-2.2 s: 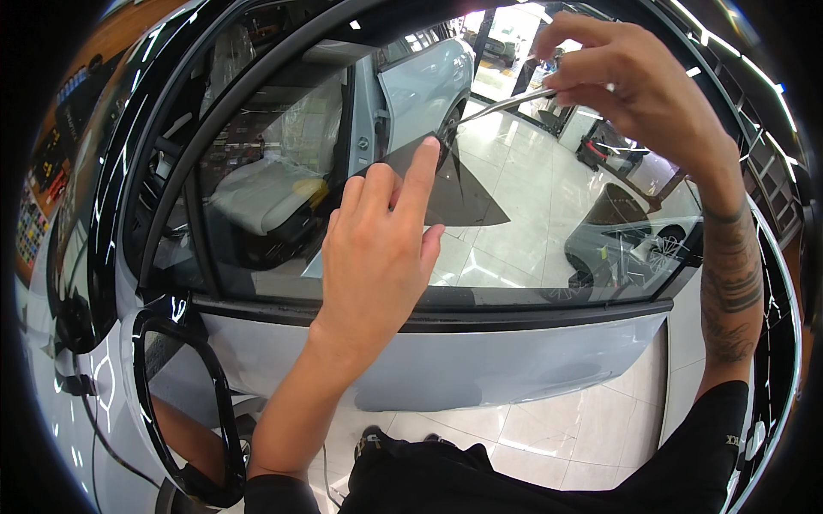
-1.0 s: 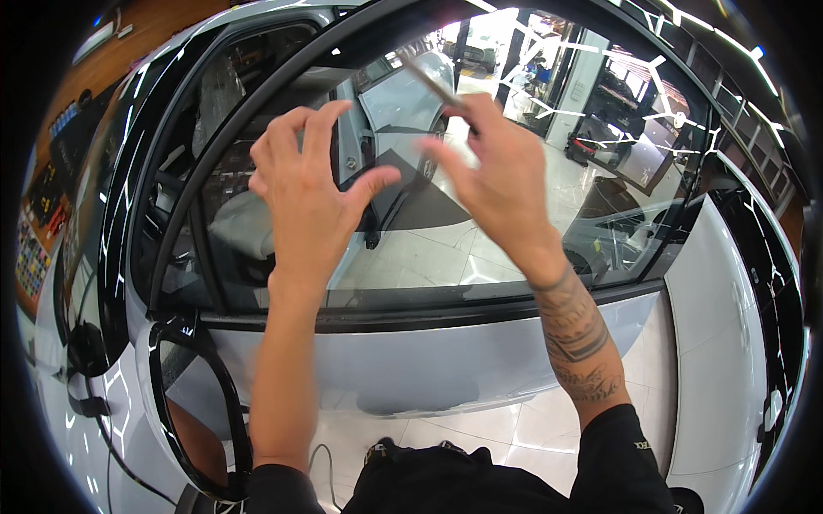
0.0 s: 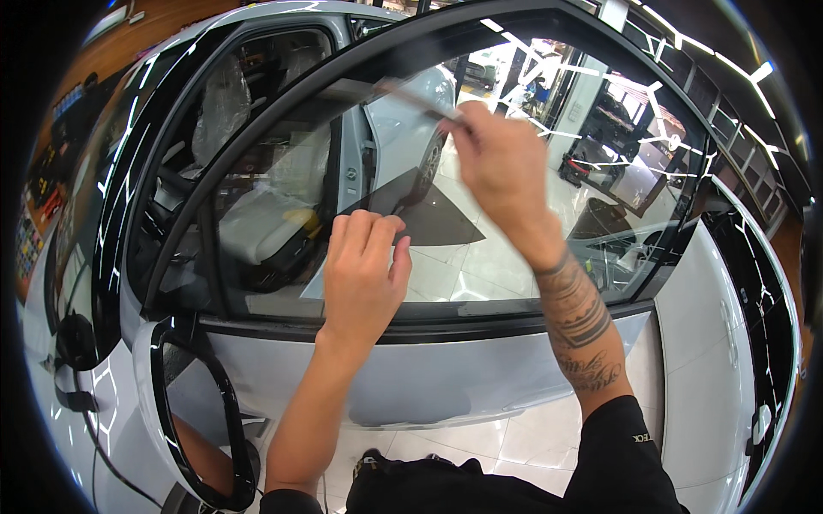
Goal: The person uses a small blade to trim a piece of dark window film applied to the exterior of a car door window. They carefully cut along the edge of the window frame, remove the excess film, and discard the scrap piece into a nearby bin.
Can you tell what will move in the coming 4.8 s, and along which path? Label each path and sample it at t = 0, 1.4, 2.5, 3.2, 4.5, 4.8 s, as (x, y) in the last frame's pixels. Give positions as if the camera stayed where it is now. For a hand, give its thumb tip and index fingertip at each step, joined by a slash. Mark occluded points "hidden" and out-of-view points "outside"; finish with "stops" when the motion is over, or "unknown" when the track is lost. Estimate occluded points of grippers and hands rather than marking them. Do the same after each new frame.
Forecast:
slim metal utility knife: (424, 105) (477, 179) (538, 205) (572, 261) (669, 343) (648, 307)
small triangular tint film piece: (427, 216) (427, 216) (427, 216) (456, 218) (671, 316) (652, 282)
left hand: (403, 242)/(402, 228) (421, 228)/(426, 175) (296, 239)/(288, 229) (364, 243)/(345, 231) (651, 324)/(649, 324) (628, 284)/(625, 284)
right hand: (448, 130)/(465, 130) (516, 198)/(520, 188) (523, 232)/(533, 222) (548, 283)/(556, 278) (666, 353)/(664, 349) (647, 315)/(645, 316)

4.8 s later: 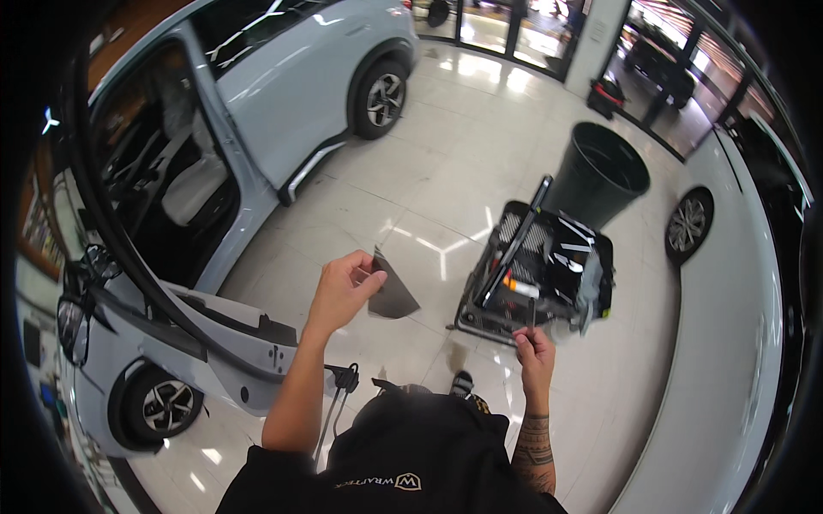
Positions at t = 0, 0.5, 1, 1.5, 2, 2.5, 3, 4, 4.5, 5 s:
slim metal utility knife: (531, 320) (550, 236) (399, 127) (358, 147) hidden hidden hidden (334, 335) (439, 482) (513, 505)
small triangular tint film piece: (390, 290) (317, 197) (246, 168) (177, 148) (166, 149) (164, 140) (161, 139) hidden hidden hidden
larger dark tint film sheet: (568, 254) (568, 254) (568, 254) (568, 254) (568, 254) (568, 254) (568, 254) (568, 254) (510, 309) (530, 298)
left hand: (382, 274)/(377, 273) (299, 187)/(296, 193) (245, 183)/(243, 188) (172, 164)/(169, 168) (162, 154)/(161, 157) (168, 151)/(168, 146) (185, 169)/(181, 161) (340, 179)/(337, 181) (509, 282)/(513, 277) (533, 289)/(545, 283)
right hand: (519, 337)/(516, 337) (544, 249)/(542, 255) (392, 134)/(393, 141) (358, 153)/(362, 156) (363, 161)/(370, 169) (290, 177)/(294, 182) (300, 189)/(305, 196) (327, 328)/(323, 330) (423, 476)/(427, 474) (495, 513)/(499, 508)

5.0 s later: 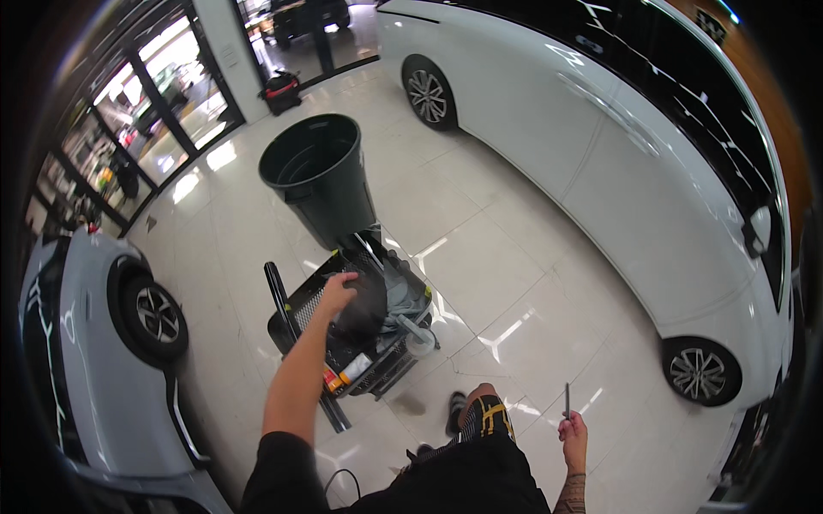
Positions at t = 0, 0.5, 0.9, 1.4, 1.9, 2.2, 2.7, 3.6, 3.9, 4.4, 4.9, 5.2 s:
slim metal utility knife: (567, 402) (488, 206) (442, 135) (401, 98) (363, 111) (417, 111) (393, 118) hidden hidden hidden hidden hidden
larger dark tint film sheet: (364, 296) (376, 222) (439, 137) (412, 70) (361, 49) (321, 104) (389, 169) (628, 352) (622, 475) outside outside outside
translucent spray bottle: (418, 341) (418, 341) (418, 341) (418, 341) (418, 341) (418, 341) (418, 341) (418, 341) (410, 347) (446, 509) hidden hidden
left hand: (353, 293)/(356, 276) (335, 218)/(350, 193) (387, 151)/(399, 131) (386, 98)/(397, 87) (338, 70)/(341, 58) (306, 123)/(299, 109) (397, 183)/(381, 186) (646, 371)/(646, 372) (640, 484)/(641, 484) outside outside unknown
right hand: (566, 422)/(564, 416) (510, 214)/(506, 216) (465, 142)/(461, 139) (416, 104)/(415, 104) (374, 112)/(375, 112) (426, 111)/(431, 115) (403, 112)/(402, 115) (414, 311)/(427, 317) (384, 339)/(387, 341) (410, 501)/(414, 495) unknown

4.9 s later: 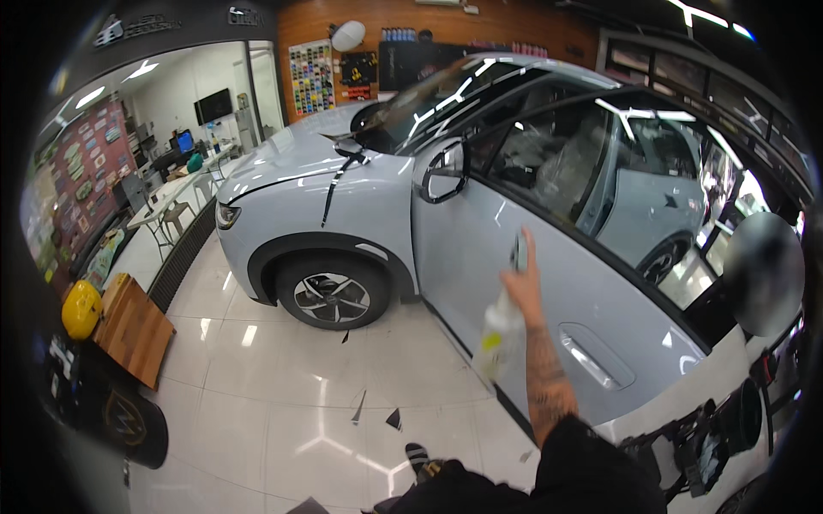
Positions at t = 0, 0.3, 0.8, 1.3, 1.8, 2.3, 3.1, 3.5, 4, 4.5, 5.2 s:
larger dark tint film sheet: (309, 508) (314, 459) (327, 376) (358, 405) (399, 438) (430, 342) (469, 109) (470, 112) (465, 123) (464, 129) (471, 128)
translucent spray bottle: (500, 324) (476, 271) (498, 490) (630, 482) (666, 473) hidden hidden hidden hidden hidden hidden
left hand: outside (250, 483)/(252, 482) (316, 370)/(313, 368) (443, 420)/(434, 417) (387, 410)/(384, 412) (427, 275)/(410, 270) (444, 82)/(442, 89) (454, 110)/(455, 110) (460, 135)/(464, 127) (459, 142)/(463, 125) (461, 152)/(470, 129)
right hand: (509, 273)/(525, 234) (483, 219)/(492, 187) (509, 474)/(527, 456) (645, 474)/(661, 476) (684, 462)/(696, 464) (547, 474)/(548, 469) (502, 126)/(503, 123) (492, 121)/(496, 124) (499, 142)/(500, 148) (495, 157)/(498, 159) (497, 148)/(501, 148)

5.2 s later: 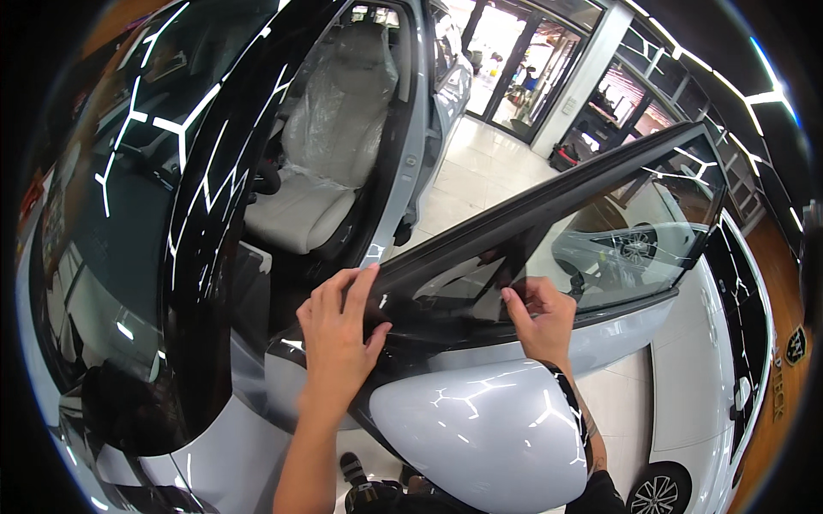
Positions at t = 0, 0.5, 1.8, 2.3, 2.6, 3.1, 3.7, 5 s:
slim metal utility knife: hidden hidden (672, 381) (692, 336) (695, 308) (679, 263) (652, 226) (638, 224)
left hand: (381, 331)/(372, 266) (285, 331)/(262, 304) (671, 384)/(671, 385) (691, 336)/(689, 342) (694, 309)/(692, 315) (680, 266)/(678, 270) (654, 229)/(652, 234) (640, 230)/(640, 229)
right hand: (503, 292)/(516, 289) (712, 366)/(718, 333) (659, 413)/(658, 411) (678, 388)/(676, 388) (697, 323)/(693, 323) (685, 257)/(683, 256) (655, 219)/(653, 219) (625, 214)/(624, 213)

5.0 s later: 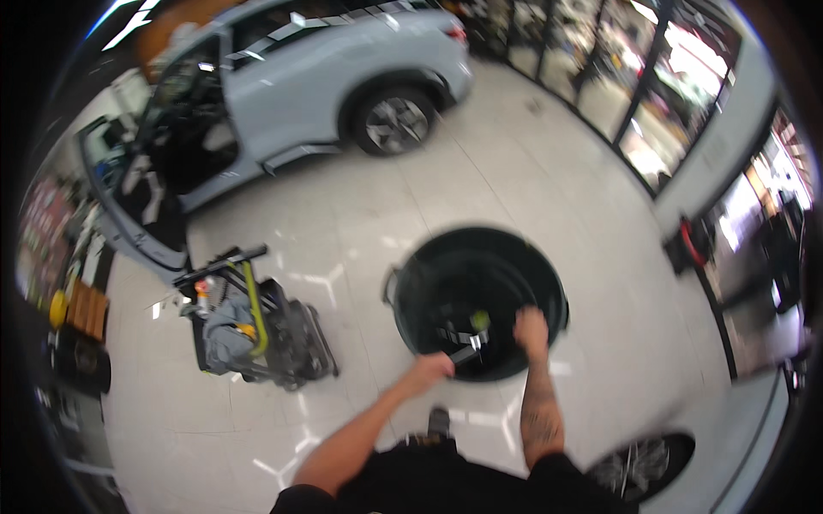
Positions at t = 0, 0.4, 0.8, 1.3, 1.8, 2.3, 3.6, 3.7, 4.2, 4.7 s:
slim metal utility knife: (463, 355) (286, 432) (163, 452) (101, 413) (83, 336) (100, 242) (113, 155) (113, 159) (112, 167) hidden
left hand: (445, 374)/(449, 373) (282, 445)/(292, 446) (156, 451)/(158, 451) (98, 414)/(100, 415) (83, 335)/(84, 335) (86, 257)/(88, 256) (122, 165)/(124, 154) stops
right hand: (515, 316)/(521, 315) (383, 352)/(383, 349) (179, 446)/(177, 446) (101, 405)/(104, 409) (84, 338)/(87, 340) (99, 245)/(100, 249) (115, 157)/(114, 161) (114, 160)/(114, 164) (115, 167)/(114, 170) (105, 170)/(111, 165)

